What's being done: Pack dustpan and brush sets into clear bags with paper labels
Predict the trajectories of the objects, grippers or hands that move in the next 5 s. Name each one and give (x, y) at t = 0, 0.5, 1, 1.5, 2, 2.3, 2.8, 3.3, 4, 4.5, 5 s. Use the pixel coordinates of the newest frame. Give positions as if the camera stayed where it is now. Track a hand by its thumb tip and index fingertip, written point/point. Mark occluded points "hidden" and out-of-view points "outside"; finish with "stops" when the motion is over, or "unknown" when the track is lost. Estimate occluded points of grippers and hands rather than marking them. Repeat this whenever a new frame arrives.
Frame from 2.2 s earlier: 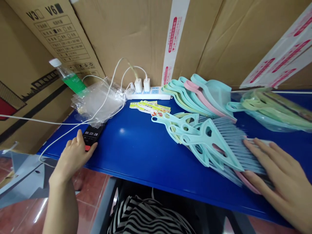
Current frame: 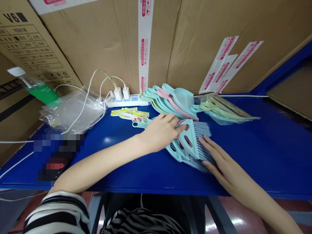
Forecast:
green dustpan: (225, 109) (225, 109) (217, 102) (219, 101) (185, 107) (173, 113) (148, 122) (149, 126) (153, 131) (151, 133) (101, 119)
green brush with grey bristles: (227, 106) (227, 106) (219, 99) (221, 98) (183, 106) (171, 112) (144, 122) (145, 127) (149, 133) (149, 133) (100, 118)
clear plastic bag: (229, 109) (229, 109) (220, 102) (222, 100) (191, 105) (179, 110) (152, 126) (152, 130) (155, 134) (151, 132) (101, 123)
yellow-green paper label: (232, 106) (232, 106) (223, 97) (226, 94) (195, 102) (182, 104) (158, 118) (161, 126) (163, 135) (192, 110) (157, 108)
light blue brush: (192, 138) (197, 139) (196, 137) (204, 150) stops
pink brush: (188, 140) (188, 137) (185, 137) (190, 138) (195, 149) stops
left hand: (177, 131)/(183, 125) (168, 128)/(183, 128) (165, 130)/(181, 130) (167, 131)/(179, 132) (172, 125)/(171, 109) (154, 127)/(161, 108) (124, 133)/(129, 111) (128, 136)/(133, 115) (131, 141)/(138, 121) (130, 141)/(136, 122) (79, 139)/(76, 115)
right hand: (202, 159)/(195, 137) (219, 145)/(209, 129) (218, 108)/(218, 112) (228, 107)/(226, 107) (186, 125)/(181, 134) (186, 130)/(180, 124) (184, 122)/(187, 132) (184, 120)/(184, 118) (175, 130)/(170, 123) (184, 116)/(191, 127) (157, 106)/(155, 108)

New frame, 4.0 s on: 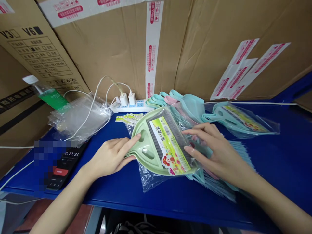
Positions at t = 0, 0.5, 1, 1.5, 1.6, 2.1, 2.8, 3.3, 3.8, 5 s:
green dustpan: (160, 143) (155, 144) (102, 129) (93, 149) (98, 150) (137, 154) (166, 132) (167, 132) (174, 137) (198, 103)
green brush with grey bristles: (155, 144) (154, 143) (102, 127) (97, 148) (104, 147) (144, 144) (165, 125) (163, 125) (170, 129) (248, 172)
clear plastic bag: (163, 150) (159, 148) (108, 135) (92, 155) (94, 158) (129, 164) (128, 130) (78, 118) (79, 110) (79, 110)
yellow-green paper label: (170, 146) (206, 120) (166, 114) (129, 118) stops
bagged blue dustpan and brush set: (242, 120) (242, 120) (242, 120) (242, 120) (242, 120) (242, 120) (242, 120) (242, 120) (242, 120) (232, 114)
left hand: (136, 155)/(144, 133) (135, 155)/(142, 134) (82, 150)/(80, 126) (67, 172)/(73, 151) (73, 171)/(80, 150) (107, 167)/(117, 153) (109, 146)/(126, 140) (94, 131)/(88, 120) (149, 144)/(151, 116) (180, 92)/(183, 87)
right hand: (185, 144)/(180, 136) (197, 129)/(205, 142) (165, 115)/(162, 117) (135, 113)/(129, 116) (125, 127)/(122, 125) (151, 149)/(152, 138) (181, 134)/(179, 122) (179, 135)/(175, 121) (207, 146)/(190, 131) (243, 130)/(235, 125)

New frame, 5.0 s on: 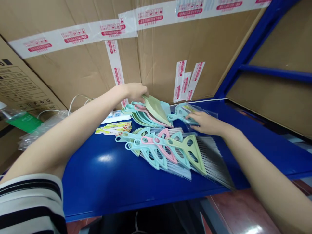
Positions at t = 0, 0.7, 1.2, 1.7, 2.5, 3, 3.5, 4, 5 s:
green dustpan: (156, 109) (165, 111) (163, 111) (154, 111) (166, 113) (155, 111) (154, 110) (155, 111) (177, 118)
bagged blue dustpan and brush set: (188, 114) (194, 108) (193, 107) (193, 108) (183, 112) stops
left hand: (142, 103)/(146, 99) (153, 108)/(154, 107) (144, 114)/(151, 107) (135, 110)/(144, 106) (144, 110)/(145, 111) (136, 107)/(136, 104) (135, 106)/(134, 103) (135, 106)/(139, 100) (155, 112)/(156, 111)
right hand: (189, 124)/(184, 122) (198, 114)/(202, 114) (196, 114)/(201, 115) (195, 115)/(199, 116) (188, 120)/(190, 120) stops

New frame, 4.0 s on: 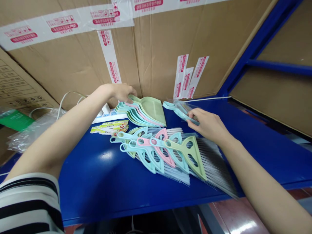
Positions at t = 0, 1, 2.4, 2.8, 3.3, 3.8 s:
green dustpan: (152, 109) (176, 117) (147, 109) stops
left hand: (131, 104)/(136, 98) (152, 110)/(153, 109) (129, 106)/(135, 106) (130, 105)/(135, 109) (127, 106)/(134, 106) (123, 109)/(134, 105)

